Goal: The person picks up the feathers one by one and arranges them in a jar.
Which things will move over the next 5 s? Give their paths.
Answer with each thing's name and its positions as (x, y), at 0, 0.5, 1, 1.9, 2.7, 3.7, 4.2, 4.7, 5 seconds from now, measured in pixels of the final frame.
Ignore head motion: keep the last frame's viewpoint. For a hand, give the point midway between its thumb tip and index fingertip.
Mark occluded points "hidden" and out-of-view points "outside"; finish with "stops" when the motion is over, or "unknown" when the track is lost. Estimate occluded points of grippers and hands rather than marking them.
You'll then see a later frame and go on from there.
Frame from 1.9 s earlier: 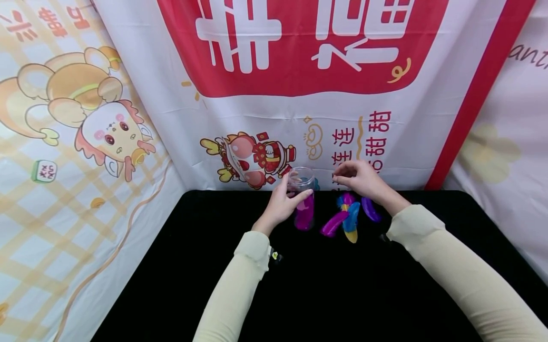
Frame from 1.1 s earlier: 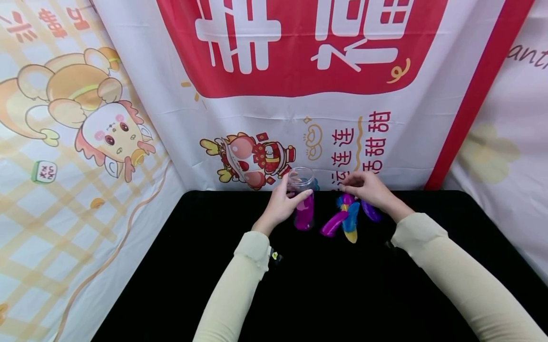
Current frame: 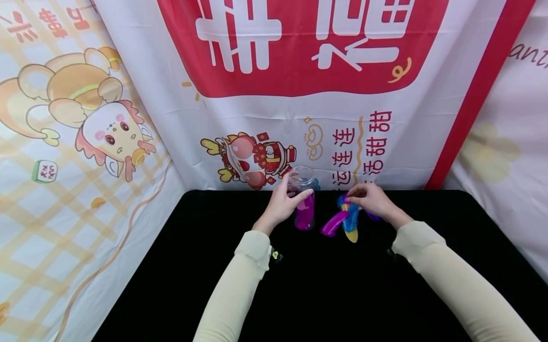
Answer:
right hand: (342, 198) (343, 203) (344, 207) (342, 208) (337, 209) (333, 211) stops

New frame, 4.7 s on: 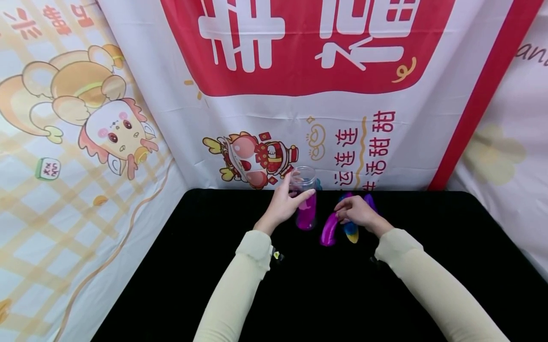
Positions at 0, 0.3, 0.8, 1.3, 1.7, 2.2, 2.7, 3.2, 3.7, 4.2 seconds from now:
magenta feather: (329, 229) (329, 229) (330, 226) (330, 224) (331, 220) (331, 216) (332, 211) (333, 206) (333, 202) (333, 195)
right hand: (331, 213) (332, 213) (334, 210) (334, 206) (335, 203) (335, 199) (336, 193) (336, 188) (337, 184) (337, 176)

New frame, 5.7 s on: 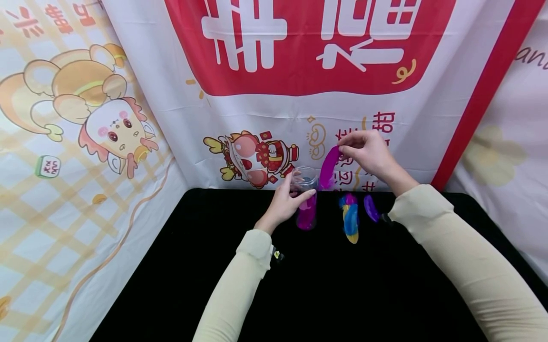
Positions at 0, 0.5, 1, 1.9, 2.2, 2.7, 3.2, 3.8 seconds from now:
magenta feather: (328, 167) (325, 158) (321, 150) (312, 155) (312, 160) (311, 167) (307, 178) (306, 188)
right hand: (334, 147) (331, 139) (328, 130) (317, 136) (317, 141) (314, 147) (308, 159) (303, 169)

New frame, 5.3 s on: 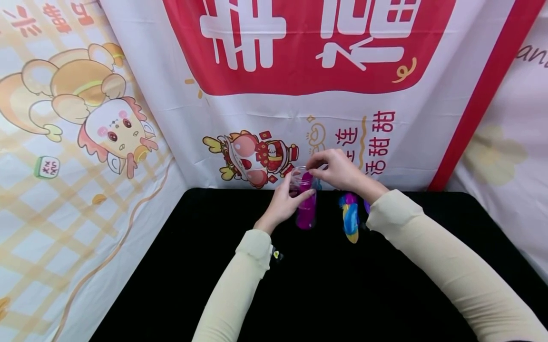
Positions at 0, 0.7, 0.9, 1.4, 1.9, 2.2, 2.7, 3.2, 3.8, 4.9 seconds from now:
right hand: (303, 170) (305, 166) (306, 166) (309, 167) (313, 169) (319, 170) (328, 172) (339, 178) (346, 184) (352, 194)

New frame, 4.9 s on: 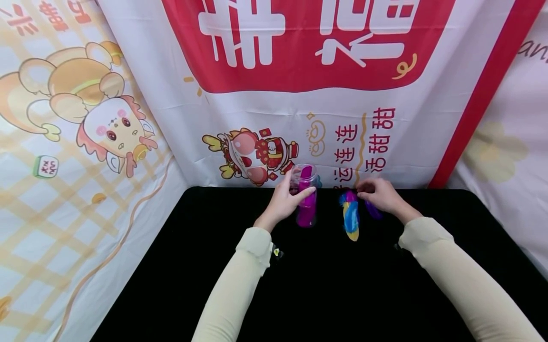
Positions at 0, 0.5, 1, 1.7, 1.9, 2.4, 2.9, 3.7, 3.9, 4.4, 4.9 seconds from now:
blue feather: (351, 217) (351, 217) (351, 217) (351, 217) (351, 220) (351, 225) (350, 228) (351, 234) (350, 235) (349, 235) (349, 229)
right hand: (352, 191) (353, 195) (352, 198) (350, 199) (350, 200) (348, 202) (346, 209) (346, 214) (346, 214) (345, 213) (345, 207)

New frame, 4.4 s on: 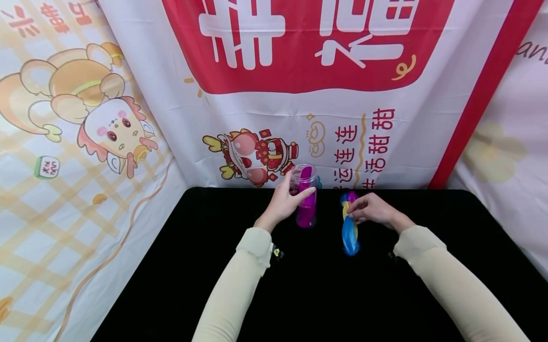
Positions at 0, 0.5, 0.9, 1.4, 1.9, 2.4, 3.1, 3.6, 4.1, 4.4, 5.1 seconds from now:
blue feather: (348, 236) (348, 229) (348, 219) (345, 207) (341, 192) (333, 173) (318, 147) (311, 150) (308, 169) (308, 176) (307, 186)
right hand: (345, 214) (345, 207) (345, 197) (343, 185) (341, 169) (334, 148) (322, 123) (315, 126) (309, 147) (306, 157) (301, 169)

